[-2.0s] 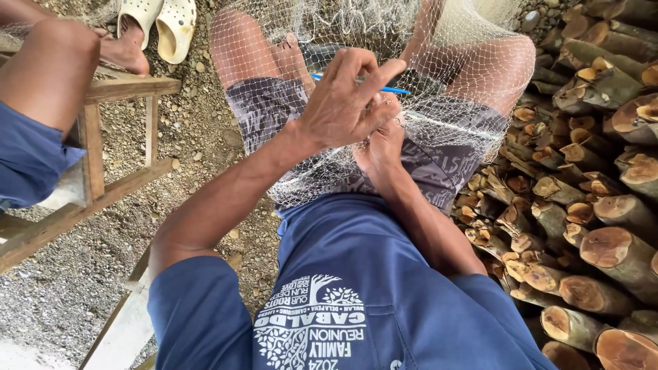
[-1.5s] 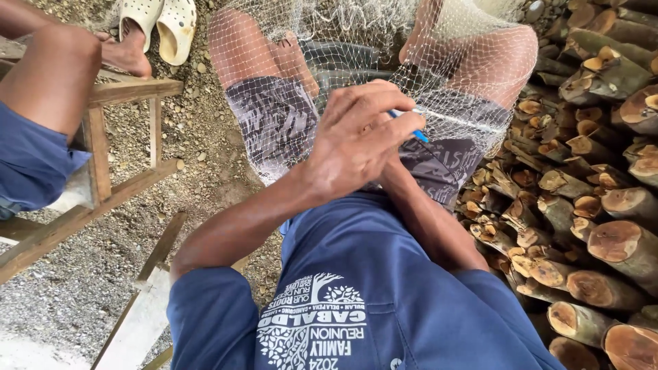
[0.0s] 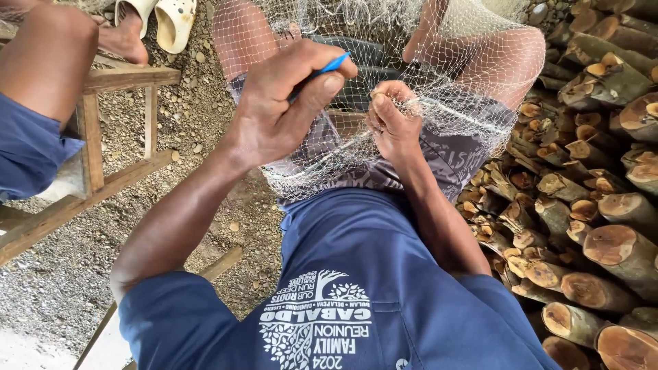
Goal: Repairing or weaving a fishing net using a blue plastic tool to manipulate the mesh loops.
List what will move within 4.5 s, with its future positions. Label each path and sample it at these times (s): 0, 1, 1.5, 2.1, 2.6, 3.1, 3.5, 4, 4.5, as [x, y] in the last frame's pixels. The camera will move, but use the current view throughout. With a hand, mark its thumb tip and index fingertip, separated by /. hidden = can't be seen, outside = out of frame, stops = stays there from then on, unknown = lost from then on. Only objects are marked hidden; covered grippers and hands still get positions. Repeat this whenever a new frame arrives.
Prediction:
blue plastic netting needle: [317, 75] [306, 201] [329, 227] [369, 233] [327, 110] [357, 95] [392, 65] [395, 2] [336, 33]
left hand: [336, 80]/[354, 67] [326, 205]/[346, 188] [352, 221]/[369, 208] [389, 225]/[401, 207] [339, 115]/[345, 85] [372, 94]/[373, 83] [410, 62]/[406, 55] outside [349, 52]/[361, 36]
right hand: [377, 100]/[376, 101] [380, 111]/[377, 104] [381, 120]/[389, 115] [377, 110]/[380, 110] [403, 99]/[402, 98] [401, 95]/[399, 94] [374, 106]/[397, 77] [383, 101]/[386, 87] [390, 88]/[389, 99]

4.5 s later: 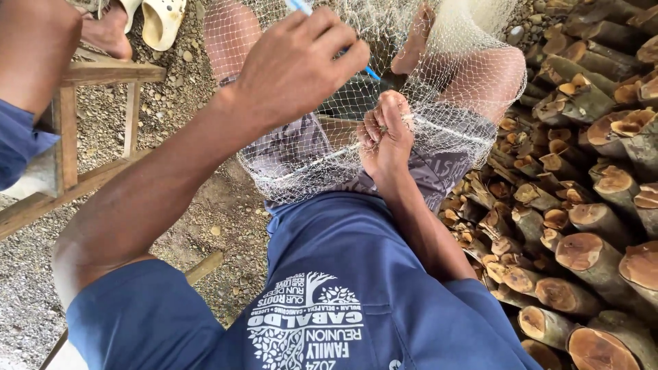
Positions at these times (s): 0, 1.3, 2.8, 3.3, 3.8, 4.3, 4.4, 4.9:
blue plastic netting needle: [335, 40] [327, 34] [339, 92] [319, 164] [285, 187] [354, 191] [348, 179] [335, 116]
white mesh fishing net: [391, 97] [391, 100] [391, 110] [389, 122] [384, 125] [385, 116] [384, 113] [384, 119]
left hand: [346, 60]/[360, 45] [354, 64]/[332, 50] [365, 105]/[370, 119] [344, 166]/[352, 176] [315, 182]/[333, 182] [379, 203]/[377, 170] [364, 186]/[369, 161] [341, 115]/[349, 109]
right hand: [384, 97]/[383, 107] [378, 102]/[378, 109] [382, 115]/[384, 117] [383, 123]/[380, 141] [375, 130]/[376, 129] [377, 125]/[379, 114] [393, 119]/[381, 109] [394, 121]/[385, 119]

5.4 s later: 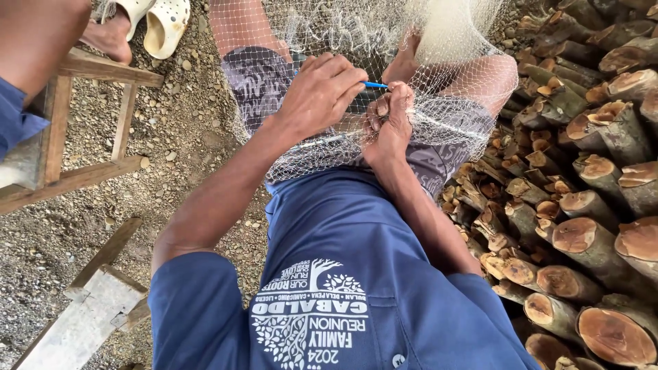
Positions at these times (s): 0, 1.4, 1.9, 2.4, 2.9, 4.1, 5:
blue plastic netting needle: [347, 82] [424, 188] [431, 48] [357, 43] [327, 41] [332, 55] [431, 120]
left hand: [362, 87]/[365, 79] [418, 197]/[445, 204] [431, 64]/[458, 35] unknown
right hand: [401, 86]/[391, 88] [388, 97]/[377, 84] [376, 93]/[376, 97] [373, 92]/[373, 101] [367, 91]/[371, 98] [365, 88]/[370, 64] [366, 87]/[369, 80]

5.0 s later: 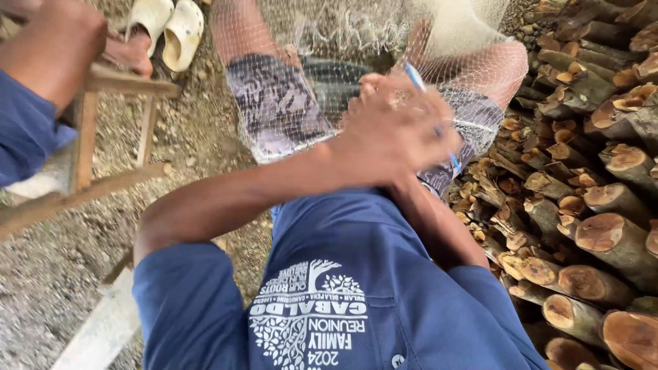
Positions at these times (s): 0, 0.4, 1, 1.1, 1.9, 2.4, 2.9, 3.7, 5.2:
blue plastic netting needle: [432, 117] [441, 212] [337, 89] [337, 87] [421, 139] [480, 205] [484, 232] [476, 244] [311, 75]
white mesh fishing net: [386, 84] [380, 82] [386, 81] [386, 80] [382, 77] [376, 83] [372, 83] [377, 83] [380, 81]
left hand: [433, 127]/[445, 128] [441, 220]/[463, 223] [347, 87]/[350, 84] [350, 86]/[350, 82] [430, 136]/[441, 145] [503, 223]/[520, 236] [502, 250]/[524, 259] [499, 269]/[516, 268] [332, 77]/[333, 76]
right hand: [366, 86]/[370, 79] [384, 86]/[374, 66] [397, 79]/[380, 73] [397, 80]/[379, 74] [371, 118]/[395, 94] [369, 91]/[363, 89] [375, 83]/[364, 105] [372, 94]/[370, 83] [366, 80]/[365, 85]

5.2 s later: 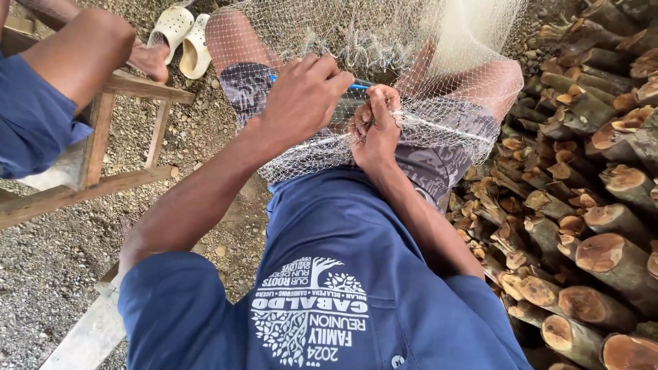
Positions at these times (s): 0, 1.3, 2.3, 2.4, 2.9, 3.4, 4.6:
blue plastic netting needle: [321, 82] [319, 73] [367, 32] [385, 35] [423, 164] [411, 165] [354, 86]
left hand: [340, 85]/[341, 84] [350, 80]/[341, 70] [414, 28]/[415, 39] [431, 41]/[424, 48] [424, 156]/[429, 155] [415, 151]/[430, 141] [385, 86]/[380, 48]
right hand: [373, 89]/[371, 94] [363, 90]/[360, 95] [359, 92]/[361, 92] [359, 92]/[364, 93] [363, 94]/[368, 99] [374, 92]/[370, 94] [377, 90]/[379, 102]

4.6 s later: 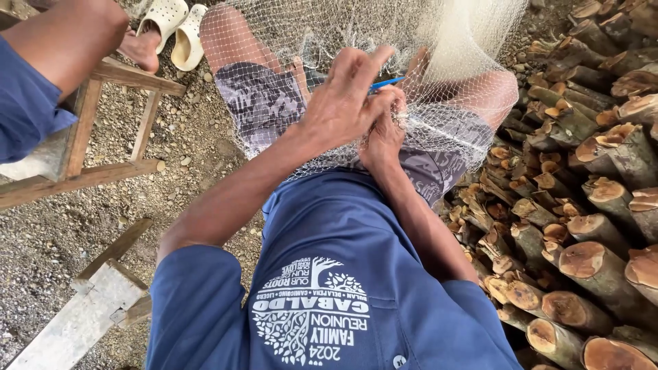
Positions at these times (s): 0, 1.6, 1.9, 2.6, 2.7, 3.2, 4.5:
blue plastic netting needle: [362, 89] hidden [421, 30] [347, 83] [360, 85] [344, 6] [420, 62]
right hand: [381, 95]/[382, 106] [376, 89]/[373, 95] [380, 92]/[378, 98] [378, 91]/[368, 96] [374, 92]/[362, 87] [372, 92]/[367, 91] [374, 92]/[382, 108]

